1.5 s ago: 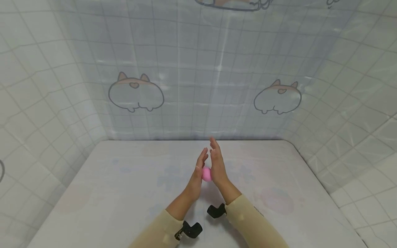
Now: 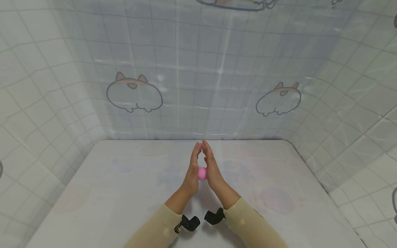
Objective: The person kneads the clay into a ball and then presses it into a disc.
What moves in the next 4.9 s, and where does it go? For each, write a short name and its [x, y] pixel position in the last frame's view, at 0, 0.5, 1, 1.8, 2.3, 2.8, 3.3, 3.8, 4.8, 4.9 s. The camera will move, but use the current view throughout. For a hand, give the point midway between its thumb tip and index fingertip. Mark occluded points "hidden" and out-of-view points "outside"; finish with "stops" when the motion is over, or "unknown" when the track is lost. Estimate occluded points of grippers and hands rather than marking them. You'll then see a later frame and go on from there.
pink clay ball: [202, 174] [200, 176] [201, 177] [205, 179] [200, 179] [201, 178] [208, 179] [206, 178] [210, 175] [210, 175]
left hand: [192, 154] [188, 152] [191, 154] [196, 162] [187, 153] [192, 153] [201, 163] [196, 159] [201, 158] [202, 159]
right hand: [201, 145] [195, 152] [200, 152] [207, 147] [193, 155] [199, 156] [212, 148] [204, 150] [209, 147] [209, 147]

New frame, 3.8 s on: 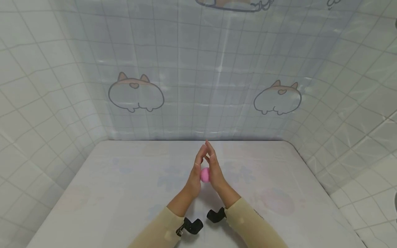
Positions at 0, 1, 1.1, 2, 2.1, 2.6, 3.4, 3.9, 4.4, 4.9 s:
left hand: [196, 155] [201, 155] [202, 156] [190, 151] [190, 151] [200, 157] [185, 148] [194, 153] [199, 158] [193, 151]
right hand: [204, 148] [208, 145] [208, 144] [201, 153] [201, 153] [209, 147] [195, 155] [201, 153] [208, 145] [201, 151]

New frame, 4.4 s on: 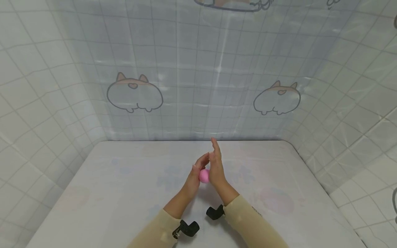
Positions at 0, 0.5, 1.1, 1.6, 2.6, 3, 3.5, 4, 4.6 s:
left hand: [197, 159] [191, 152] [190, 153] [194, 156] [189, 151] [195, 153] [190, 150] [184, 146] [190, 151]
right hand: [206, 146] [200, 152] [202, 151] [199, 148] [196, 150] [201, 144] [198, 148] [191, 155] [196, 152]

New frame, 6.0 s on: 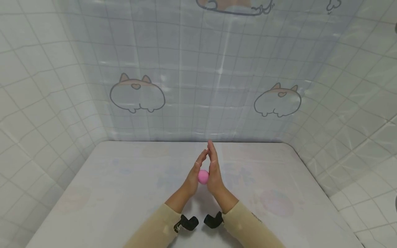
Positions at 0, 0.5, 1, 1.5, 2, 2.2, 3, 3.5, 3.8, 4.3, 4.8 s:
left hand: [197, 156] [193, 155] [184, 146] [192, 151] [195, 152] [192, 151] [189, 150] [197, 156] [190, 153] [188, 148] [196, 160]
right hand: [207, 152] [201, 150] [194, 157] [202, 152] [203, 149] [202, 151] [199, 156] [203, 147] [197, 149] [196, 152] [204, 148]

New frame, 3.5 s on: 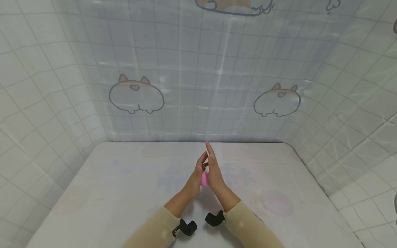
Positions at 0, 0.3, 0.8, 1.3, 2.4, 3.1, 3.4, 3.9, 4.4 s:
left hand: [197, 158] [191, 155] [189, 150] [197, 161] [190, 154] [197, 158] [190, 153] [189, 152] [196, 160]
right hand: [203, 148] [197, 151] [197, 154] [205, 149] [197, 157] [201, 150] [197, 155] [197, 159] [203, 151]

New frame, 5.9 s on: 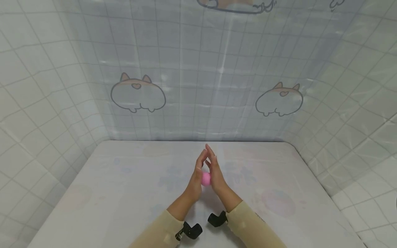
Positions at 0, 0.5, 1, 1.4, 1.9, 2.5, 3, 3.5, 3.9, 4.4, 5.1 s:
left hand: [196, 159] [191, 150] [197, 155] [197, 156] [190, 150] [197, 156] [188, 151] [190, 153] [198, 159] [189, 153] [188, 152]
right hand: [205, 150] [200, 155] [206, 149] [204, 148] [200, 153] [203, 148] [195, 156] [197, 159] [203, 149] [197, 153] [195, 156]

